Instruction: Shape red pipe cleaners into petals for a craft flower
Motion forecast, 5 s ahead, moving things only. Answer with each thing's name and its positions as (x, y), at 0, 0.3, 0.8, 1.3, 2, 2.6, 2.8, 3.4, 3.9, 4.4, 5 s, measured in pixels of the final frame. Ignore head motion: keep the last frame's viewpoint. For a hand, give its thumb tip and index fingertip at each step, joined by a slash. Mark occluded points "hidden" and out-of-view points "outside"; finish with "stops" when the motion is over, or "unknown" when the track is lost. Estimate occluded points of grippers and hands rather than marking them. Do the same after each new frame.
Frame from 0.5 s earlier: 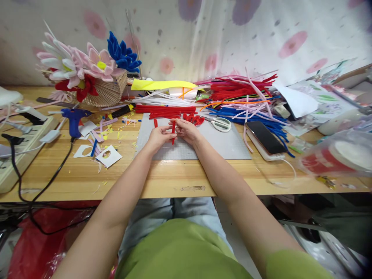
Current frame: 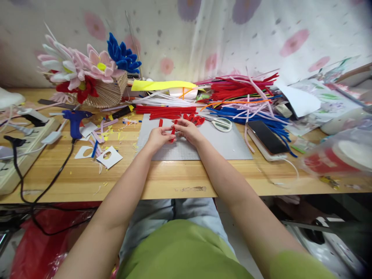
red pipe cleaner petal: (173, 133) (173, 132) (169, 127) (167, 133) (168, 134) (170, 130) (170, 129) (171, 133) (172, 136) (171, 136) (166, 136)
left hand: (178, 136)/(175, 129) (168, 125)/(166, 123) (160, 131)/(159, 131) (167, 131)/(168, 128) (170, 136)/(169, 130) (174, 132)/(167, 130) (173, 133)/(168, 130) (172, 132)/(170, 135) (174, 131)/(171, 131) (175, 132)/(170, 130) (171, 127)/(164, 124)
right hand: (174, 125)/(173, 122) (174, 127)/(176, 124) (175, 129)/(175, 123) (177, 125)/(178, 120) (177, 132)/(173, 124) (173, 132)/(171, 123) (174, 132)/(172, 122) (176, 128)/(173, 123) (180, 125)/(180, 121) (173, 130)/(170, 127) (169, 133)/(171, 128)

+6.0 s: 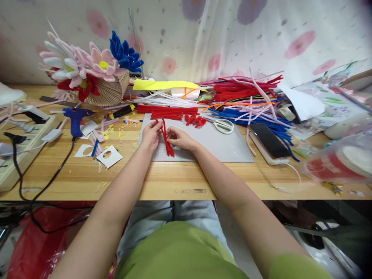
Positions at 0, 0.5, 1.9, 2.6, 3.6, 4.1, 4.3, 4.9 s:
red pipe cleaner petal: (166, 139) (168, 136) (160, 131) (163, 134) (163, 134) (168, 133) stops
left hand: (164, 121)/(158, 122) (165, 125)/(167, 124) (158, 122)/(156, 123) (164, 123)/(164, 127) (164, 126)/(166, 129) (170, 126)/(172, 127) (169, 126)/(170, 124) (172, 126)/(173, 127)
right hand: (167, 141)/(166, 136) (170, 139)/(168, 133) (164, 140)/(169, 145) (165, 136)/(167, 134) (171, 132)/(172, 133) (175, 128)/(174, 129) (171, 129)/(170, 130) (172, 129)/(171, 131)

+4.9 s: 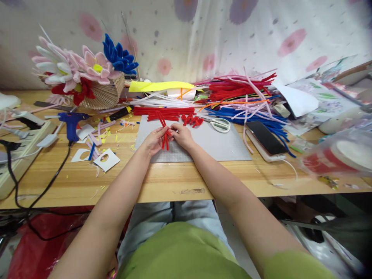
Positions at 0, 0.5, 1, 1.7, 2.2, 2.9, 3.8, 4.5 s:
red pipe cleaner petal: (166, 135) (158, 133) (163, 134) (163, 135) (169, 135) (171, 136) (162, 133) (167, 132)
left hand: (168, 127)/(170, 128) (163, 124)/(161, 126) (166, 126)/(160, 129) (168, 127)/(164, 130) (170, 130)/(166, 131) (172, 130)/(167, 132) (162, 123)/(159, 123) (163, 126)/(168, 125)
right hand: (170, 130)/(169, 132) (166, 135)/(166, 138) (169, 132)/(164, 132) (165, 131)/(166, 136) (169, 128)/(170, 134) (170, 126)/(170, 132) (162, 136)/(164, 141) (167, 135)/(169, 138)

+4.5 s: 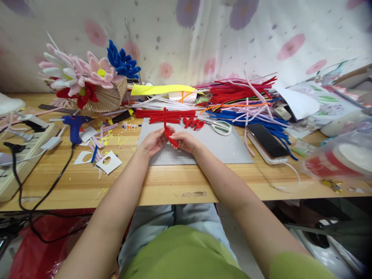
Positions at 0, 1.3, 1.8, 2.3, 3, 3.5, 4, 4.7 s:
red pipe cleaner petal: (169, 135) (172, 142) (175, 141) (171, 140) (173, 140) (175, 141) (171, 142) (168, 141)
left hand: (165, 129)/(170, 127) (177, 135)/(178, 138) (181, 136)/(180, 138) (178, 138)/(173, 137) (177, 141)/(171, 136) (175, 152)/(177, 142) (176, 139)/(176, 136) (173, 135)/(172, 137)
right hand: (169, 138)/(171, 141) (172, 130)/(178, 135) (174, 127)/(180, 131) (173, 130)/(174, 131) (173, 137)/(175, 132) (175, 137)/(176, 132) (172, 137)/(173, 134) (176, 129)/(178, 130)

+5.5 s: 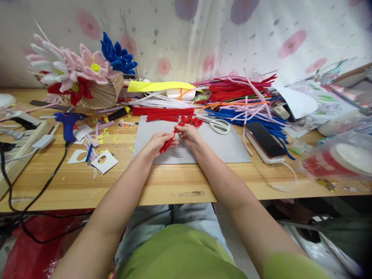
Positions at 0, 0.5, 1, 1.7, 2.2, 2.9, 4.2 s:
red pipe cleaner petal: (169, 140) (168, 139) (168, 139) (166, 138) (173, 132) (165, 140) (166, 138)
left hand: (175, 134)/(174, 137) (172, 133)/(174, 135) (172, 132)/(174, 134) (170, 130)/(171, 131) (173, 133)/(171, 136) (169, 134)/(171, 134) (170, 129)/(170, 131)
right hand: (171, 126)/(178, 127) (172, 125)/(177, 130) (177, 119)/(177, 126) (170, 128)/(173, 129) (169, 128)/(177, 130) (170, 129)/(173, 131) (170, 129)/(173, 133)

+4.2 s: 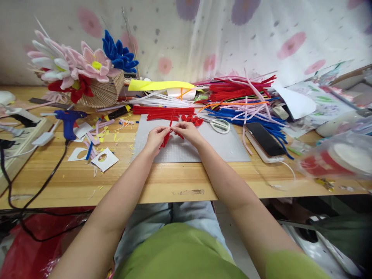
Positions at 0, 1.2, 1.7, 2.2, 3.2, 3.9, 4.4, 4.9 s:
red pipe cleaner petal: (167, 136) (166, 140) (174, 139) (173, 130) (173, 128) (177, 133) (176, 130) (174, 130)
left hand: (171, 127)/(171, 129) (169, 128)/(164, 132) (159, 123)/(159, 118) (174, 130)/(173, 131) (178, 131)/(177, 133) (179, 131)/(179, 136) (177, 130)/(176, 135) (176, 130)/(175, 136)
right hand: (170, 128)/(174, 132) (164, 137)/(165, 139) (170, 140)/(173, 142) (172, 127)/(171, 129) (173, 125)/(171, 126) (176, 125)/(177, 130) stops

